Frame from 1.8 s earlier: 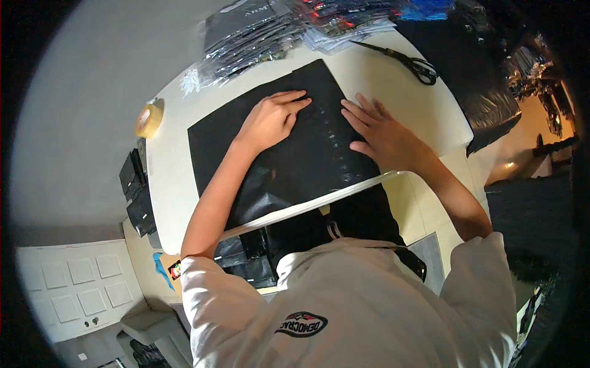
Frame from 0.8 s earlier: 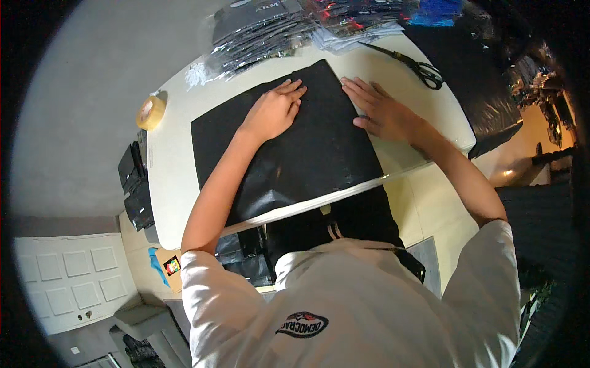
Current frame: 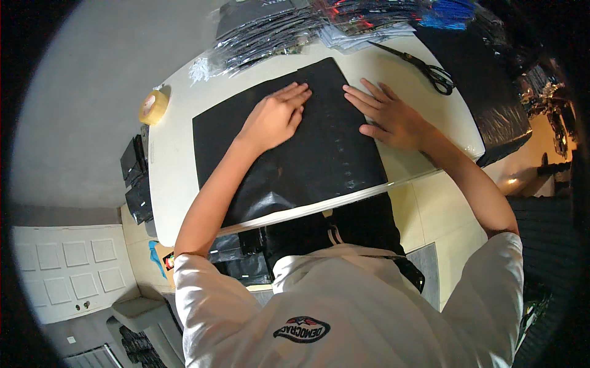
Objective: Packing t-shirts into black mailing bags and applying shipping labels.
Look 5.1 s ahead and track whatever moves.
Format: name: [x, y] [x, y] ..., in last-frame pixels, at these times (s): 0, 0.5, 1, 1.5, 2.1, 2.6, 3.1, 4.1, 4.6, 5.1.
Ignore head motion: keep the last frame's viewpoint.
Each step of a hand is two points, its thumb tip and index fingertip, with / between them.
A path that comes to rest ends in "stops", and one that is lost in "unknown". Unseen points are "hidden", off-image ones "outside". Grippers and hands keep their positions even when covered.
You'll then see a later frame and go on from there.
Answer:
black mailing bag: [291, 150] [290, 144] [292, 143] [292, 140] [291, 142] [295, 143] [294, 149] [284, 149] [247, 160] [249, 156]
left hand: [300, 108]/[308, 93] [320, 164]/[331, 147] [348, 166]/[368, 152] [340, 171]/[378, 153] [361, 207]/[384, 171] [359, 222]/[392, 185] [348, 124]/[380, 125] [356, 108]/[357, 104] [253, 117]/[263, 114] [221, 159]/[231, 153]
right hand: [360, 132]/[350, 95] [360, 133]/[349, 96] [364, 133]/[351, 95] [365, 130]/[351, 95] [341, 97]/[336, 64] unknown

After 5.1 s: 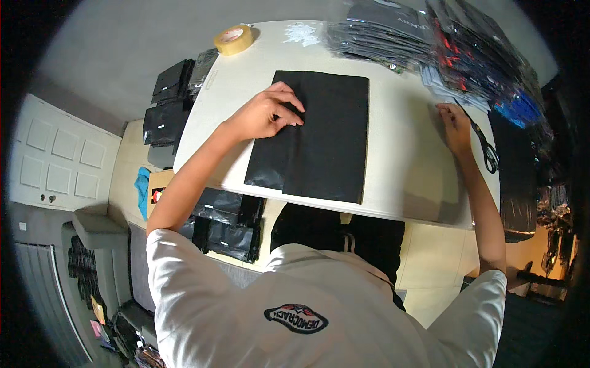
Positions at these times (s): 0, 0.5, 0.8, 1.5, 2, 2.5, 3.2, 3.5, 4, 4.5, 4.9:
black mailing bag: [312, 135] [312, 135] [316, 132] [329, 122] [337, 124] [337, 125] [333, 125] [335, 123] [336, 124] [344, 123] [335, 124]
left hand: [288, 123]/[303, 123] [261, 121]/[271, 106] [258, 143]/[249, 124] [367, 180]/[367, 150] [276, 126]/[291, 118] [263, 123]/[284, 112] [344, 89]/[331, 74] [329, 91]/[309, 72] [313, 91]/[287, 67] [305, 130]/[308, 122] [351, 212]/[357, 210]
right hand: [442, 110]/[439, 106] [434, 118]/[433, 113] [376, 134]/[385, 140] [343, 99]/[352, 84] [352, 152]/[351, 141] [360, 152]/[356, 145] [327, 111]/[343, 85] [344, 118]/[376, 95] [363, 131]/[401, 105] [381, 111]/[407, 91] [416, 94]/[418, 86]

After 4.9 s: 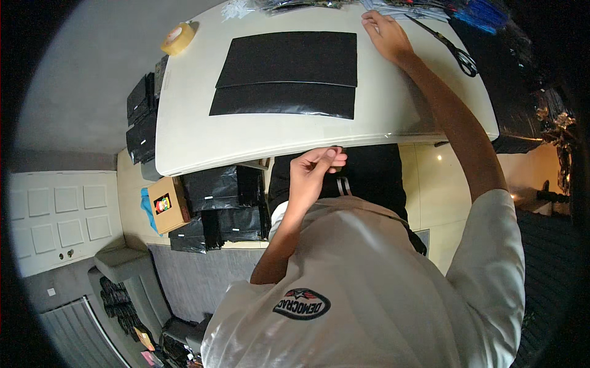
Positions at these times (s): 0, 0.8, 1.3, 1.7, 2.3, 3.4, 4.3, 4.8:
piece of clear tape: hidden hidden hidden [336, 146] [337, 134] [252, 156] [251, 70] [265, 78]
left hand: [331, 151]/[338, 149] [330, 153]/[333, 149] [333, 154]/[335, 147] [334, 153]/[336, 147] [333, 137]/[338, 139] [288, 168]/[286, 165] [268, 98]/[274, 84] [262, 99]/[268, 86]
right hand: [365, 22]/[365, 15] [365, 23]/[366, 18] [366, 23]/[366, 18] [365, 23]/[366, 19] [364, 24]/[366, 18] [287, 136]/[296, 155] [274, 68]/[278, 65] [285, 79]/[287, 79]

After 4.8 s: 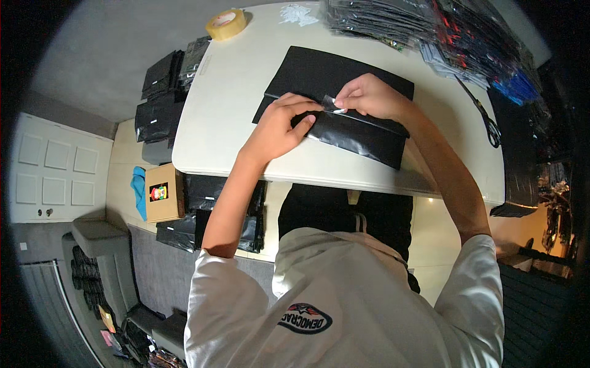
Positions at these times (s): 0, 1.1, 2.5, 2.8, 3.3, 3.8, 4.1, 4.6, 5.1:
piece of clear tape: [333, 105] [330, 114] [315, 107] [333, 108] stops
left hand: [312, 120]/[321, 109] [308, 123]/[317, 107] [297, 120]/[310, 105] [295, 122]/[307, 107] [287, 119]/[303, 106] [273, 92]/[269, 87] [277, 96]/[269, 89] [280, 98]/[273, 97] [297, 30]/[296, 28]
right hand: [337, 106]/[337, 106] [335, 108]/[338, 108] [322, 159]/[327, 114] [326, 162]/[333, 117] [336, 158]/[337, 118] [376, 72]/[380, 66] [350, 65]/[356, 64] [348, 59]/[356, 59] [377, 61]/[384, 65]

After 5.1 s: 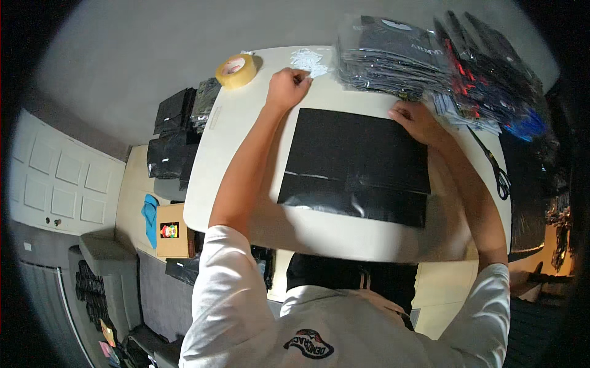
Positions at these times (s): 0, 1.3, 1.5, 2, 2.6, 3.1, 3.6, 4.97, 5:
small white label: hidden hidden hidden [305, 58] [290, 63] [349, 131] [377, 158] [375, 163] [376, 163]
left hand: [309, 79]/[307, 77] [313, 64]/[307, 59] [312, 65]/[306, 57] [310, 63]/[311, 57] [297, 65]/[297, 62] [344, 125]/[357, 97] [365, 158]/[380, 139] [350, 201]/[362, 166] [347, 198]/[359, 166]
right hand: [390, 115]/[397, 118] [408, 115]/[408, 112] [406, 115]/[407, 113] [407, 115]/[408, 112] [404, 117]/[406, 113] [388, 122]/[389, 119] [387, 158]/[388, 160] [370, 188]/[373, 175] [371, 187]/[372, 175]

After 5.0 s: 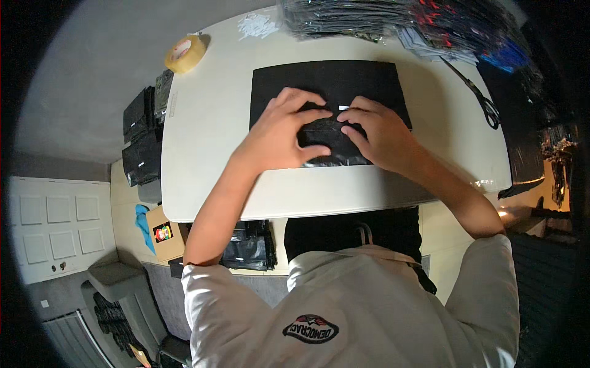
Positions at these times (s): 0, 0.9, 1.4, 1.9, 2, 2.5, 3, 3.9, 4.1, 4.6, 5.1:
piece of clear tape: hidden [328, 130] [327, 132] [326, 133] [326, 132] [324, 131] [326, 127] [328, 93] [332, 109] [339, 120] [340, 133]
left hand: [322, 150]/[327, 113] [308, 145]/[311, 140] [308, 145]/[308, 137] [314, 139]/[314, 131] [315, 135]/[314, 127] [319, 129]/[317, 121] [325, 122]/[321, 114] [313, 84]/[312, 86] [315, 104]/[319, 100] [329, 127]/[328, 119] [331, 139]/[330, 132]
right hand: [345, 133]/[344, 119] [346, 143]/[342, 123] [329, 190]/[325, 157] [322, 202]/[324, 155] [322, 203]/[324, 155] [322, 205]/[324, 156] [324, 208]/[324, 156] [346, 107]/[357, 97] [348, 120]/[353, 115] [355, 124]/[359, 117] [361, 100]/[359, 96]

